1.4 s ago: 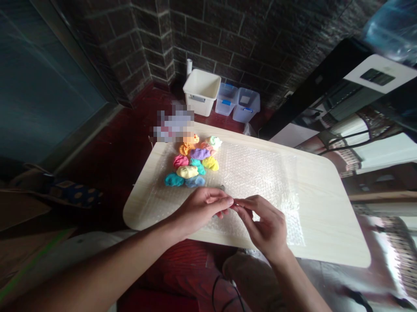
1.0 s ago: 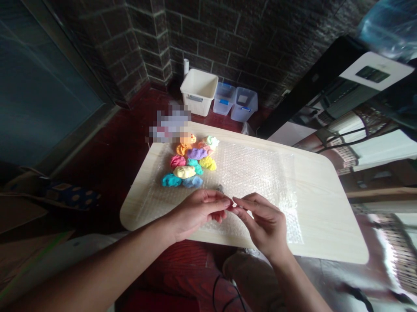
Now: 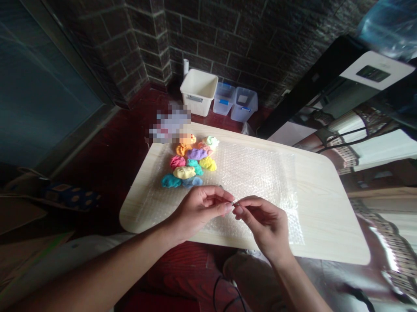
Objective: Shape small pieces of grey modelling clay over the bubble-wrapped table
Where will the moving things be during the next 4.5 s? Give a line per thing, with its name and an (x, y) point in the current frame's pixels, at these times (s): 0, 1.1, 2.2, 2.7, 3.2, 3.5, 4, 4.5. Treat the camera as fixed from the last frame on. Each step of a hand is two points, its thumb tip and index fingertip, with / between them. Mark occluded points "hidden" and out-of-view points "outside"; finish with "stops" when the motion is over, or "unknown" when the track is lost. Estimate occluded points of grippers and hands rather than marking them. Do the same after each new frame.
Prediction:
left hand: (236, 207)/(236, 202) (232, 198)/(231, 196) (232, 199)/(230, 196) (232, 199)/(231, 197) (235, 205)/(233, 201) stops
right hand: (236, 210)/(237, 207) (243, 206)/(241, 202) (246, 202)/(242, 196) (245, 201)/(242, 201) (236, 210)/(239, 207) (235, 211)/(237, 206) (234, 212)/(237, 209) (234, 213)/(236, 205)

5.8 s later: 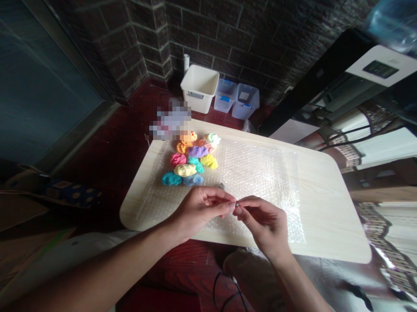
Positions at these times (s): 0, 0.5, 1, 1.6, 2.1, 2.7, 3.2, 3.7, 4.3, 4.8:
grey clay lump: (212, 211) (212, 211) (219, 199) (227, 204) (227, 207) (226, 208) (225, 207) (225, 209) stops
small grey clay piece: (237, 205) (244, 190) stops
left hand: (239, 207)/(238, 201) (223, 194)/(223, 192) (224, 210)/(223, 190) (222, 207)/(232, 202) (233, 213)/(233, 206) (230, 213)/(229, 207) (229, 210)/(228, 206) (228, 214)/(228, 208) (229, 214)/(230, 208) (229, 211)/(227, 213)
right hand: (236, 211)/(236, 207) (244, 194)/(245, 195) (245, 191)/(242, 191) (237, 205)/(233, 196) (236, 210)/(232, 203) (231, 211)/(231, 208) (233, 207)/(230, 205) (230, 211)/(231, 208) (232, 210)/(232, 209) (232, 214)/(230, 212)

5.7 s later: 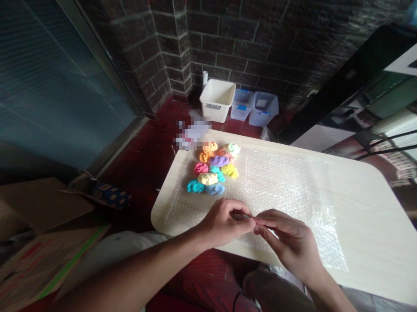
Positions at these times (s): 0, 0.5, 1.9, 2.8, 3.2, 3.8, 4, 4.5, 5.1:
grey clay lump: (240, 216) (239, 214) (237, 206) (238, 210) stops
left hand: (255, 224)/(252, 230) (250, 223)/(250, 224) (244, 216)/(243, 213) (250, 215)/(255, 211) (251, 215)/(255, 211) (250, 215)/(254, 216) (250, 215)/(254, 216) (247, 214)/(254, 217) (245, 213)/(253, 217)
right hand: (257, 227)/(249, 221) (252, 226)/(248, 220) (283, 200)/(276, 199) (270, 213)/(266, 209) (272, 221)/(266, 212) (271, 224)/(269, 230) (271, 225)/(267, 224) (270, 224)/(261, 218) (270, 230)/(267, 225)

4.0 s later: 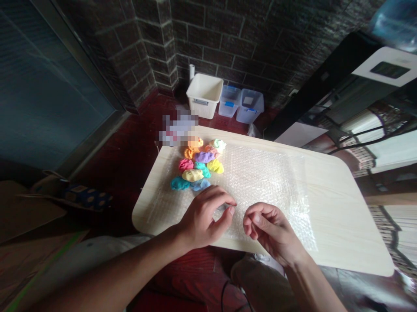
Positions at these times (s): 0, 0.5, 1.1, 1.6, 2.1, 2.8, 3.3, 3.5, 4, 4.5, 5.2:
small grey clay piece: (248, 215) (248, 215) (248, 215) (248, 215) (248, 215) (242, 210) (237, 205) (239, 206) (243, 209) (246, 213) (247, 211)
small grey clay piece: hidden hidden hidden hidden hidden hidden (266, 212) (268, 215) (252, 211) stops
left hand: (233, 209)/(237, 209) (231, 208)/(237, 210) (229, 207)/(236, 211) (228, 206)/(234, 209) (245, 218)/(244, 214) (252, 217)/(251, 216) (233, 204)/(237, 203) (237, 203)/(238, 200) (248, 215)/(245, 210) (249, 219)/(248, 213) (247, 215)/(248, 211)
right hand: (252, 217)/(248, 216) (251, 216)/(244, 211) (251, 222)/(249, 217) (277, 193)/(275, 190) (268, 196)/(270, 197) (268, 202)/(267, 200) (269, 214)/(266, 208) (271, 216)/(268, 217) (255, 215)/(257, 209) (251, 219)/(251, 212) (250, 216)/(250, 214)

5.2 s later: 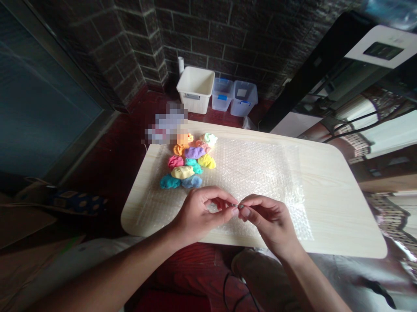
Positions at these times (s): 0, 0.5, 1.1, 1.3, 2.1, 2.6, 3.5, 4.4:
small grey clay piece: (237, 206) (236, 207) (236, 208) (236, 206) (235, 201) (231, 203) (237, 206) (238, 216)
left hand: (237, 210)/(239, 206) (237, 211)/(240, 207) (234, 211)/(236, 209) (236, 209)/(236, 209) (237, 203)/(236, 202) (236, 207)/(236, 204) (240, 211)/(239, 212) (240, 221)/(238, 222)
right hand: (241, 211)/(241, 209) (241, 210)/(239, 212) (241, 210)/(238, 215) (240, 214)/(240, 202) (245, 212)/(244, 203) (244, 208)/(244, 204) (240, 214)/(238, 211) (242, 218)/(242, 221)

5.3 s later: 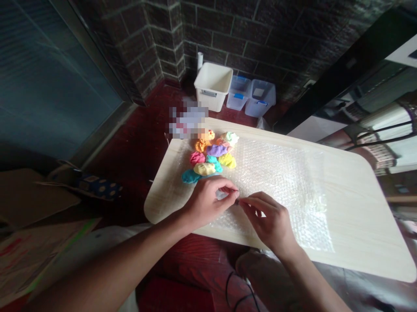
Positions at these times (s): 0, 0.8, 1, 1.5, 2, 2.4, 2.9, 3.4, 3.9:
small grey clay piece: (237, 202) (238, 201) (240, 201) (254, 203) hidden hidden hidden hidden hidden
left hand: (237, 193)/(239, 193) (237, 190)/(239, 192) (243, 193)/(244, 194) (259, 208)/(260, 214) (257, 205)/(255, 209) (253, 197)/(252, 199) (263, 194)/(260, 185) (259, 185)/(259, 178) (260, 188)/(260, 184)
right hand: (245, 204)/(239, 204) (243, 207)/(238, 197) (254, 206)/(252, 189) (259, 215)/(254, 203) (270, 200)/(263, 216) (265, 197)/(258, 194) (267, 196)/(269, 195) (279, 185)/(269, 190) (276, 195)/(270, 191)

